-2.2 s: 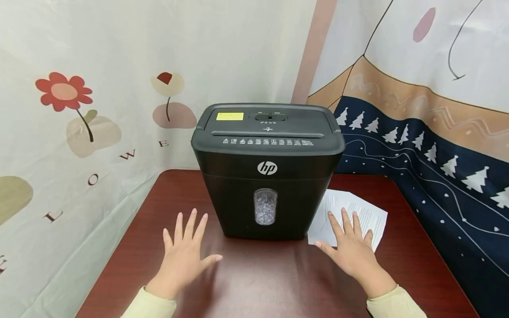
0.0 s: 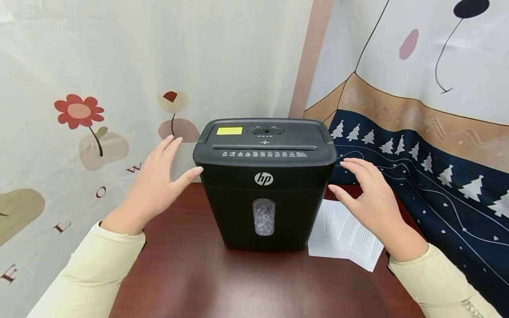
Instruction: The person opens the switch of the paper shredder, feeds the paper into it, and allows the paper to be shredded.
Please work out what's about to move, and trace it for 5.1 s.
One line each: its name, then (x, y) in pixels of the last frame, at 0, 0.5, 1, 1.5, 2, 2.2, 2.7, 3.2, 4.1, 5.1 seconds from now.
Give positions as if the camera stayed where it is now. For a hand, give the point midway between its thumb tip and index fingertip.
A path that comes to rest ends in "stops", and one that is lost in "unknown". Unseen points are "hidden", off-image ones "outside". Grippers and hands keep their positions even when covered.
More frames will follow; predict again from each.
left hand: (183, 153) (204, 132) (219, 115) (238, 108) (254, 111) unknown
right hand: (330, 177) (317, 170) (306, 170) stops

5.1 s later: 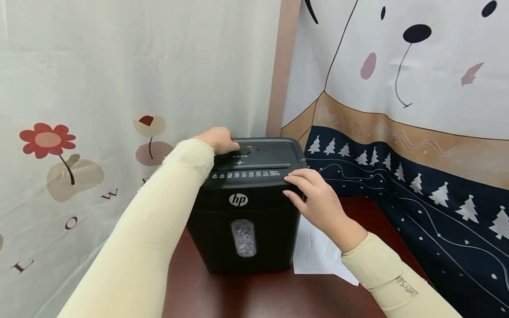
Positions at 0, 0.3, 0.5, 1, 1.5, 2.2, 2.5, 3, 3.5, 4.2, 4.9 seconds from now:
left hand: (226, 143) (223, 143) (221, 141) (206, 141) (187, 150) (172, 172) (172, 181) (176, 187) stops
right hand: (279, 187) (280, 186) (282, 185) (287, 181) (295, 181) (307, 185) (311, 189) (320, 196) (332, 202) (356, 216) (365, 237)

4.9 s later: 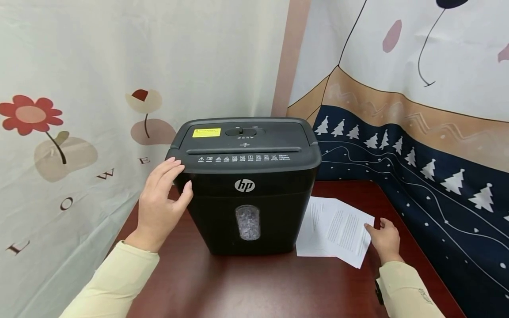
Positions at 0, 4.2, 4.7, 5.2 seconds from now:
printed white paper sheet: (348, 234) (348, 228) (348, 225) (346, 224)
right hand: (371, 225) (361, 246) (361, 239) (362, 234)

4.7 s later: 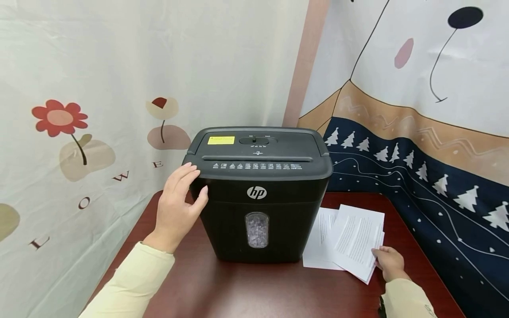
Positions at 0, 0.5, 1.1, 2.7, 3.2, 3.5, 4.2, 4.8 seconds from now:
printed white paper sheet: (356, 236) (354, 234) (353, 227) (375, 196) (390, 182) (398, 173) (361, 150) (326, 127)
right hand: (370, 251) (370, 246) (368, 236) (399, 203) (417, 189) (430, 179) unknown

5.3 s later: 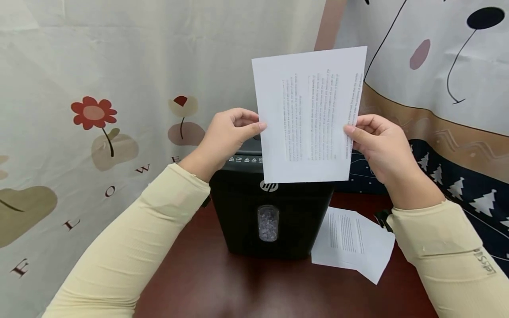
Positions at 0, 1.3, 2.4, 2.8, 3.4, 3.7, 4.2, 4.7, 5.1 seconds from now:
printed white paper sheet: (308, 117) (286, 105) (276, 116) (273, 118) (272, 121) (271, 124) (271, 123) (271, 128) (271, 136)
left hand: (256, 124) (239, 108) (231, 119) (230, 124) (229, 127) (229, 128) stops
right hand: (340, 125) (313, 116) (301, 128) (298, 133) (297, 135) stops

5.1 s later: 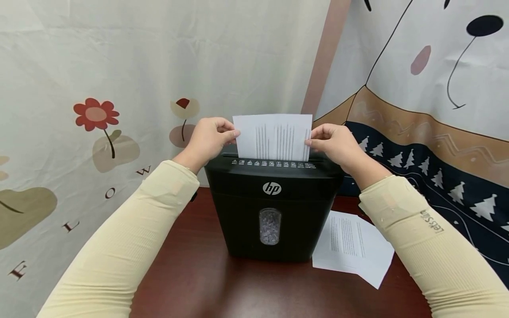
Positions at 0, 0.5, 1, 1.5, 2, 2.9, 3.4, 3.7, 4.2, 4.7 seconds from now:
printed white paper sheet: (273, 139) (272, 146) (272, 153) hidden hidden hidden hidden hidden hidden hidden
left hand: (231, 134) (230, 142) (231, 149) (230, 150) (227, 153) (219, 165) (215, 173) stops
right hand: (300, 142) (300, 144) (298, 150) (300, 153) (307, 151) (341, 148) (348, 161) (351, 168) (357, 181) (367, 197)

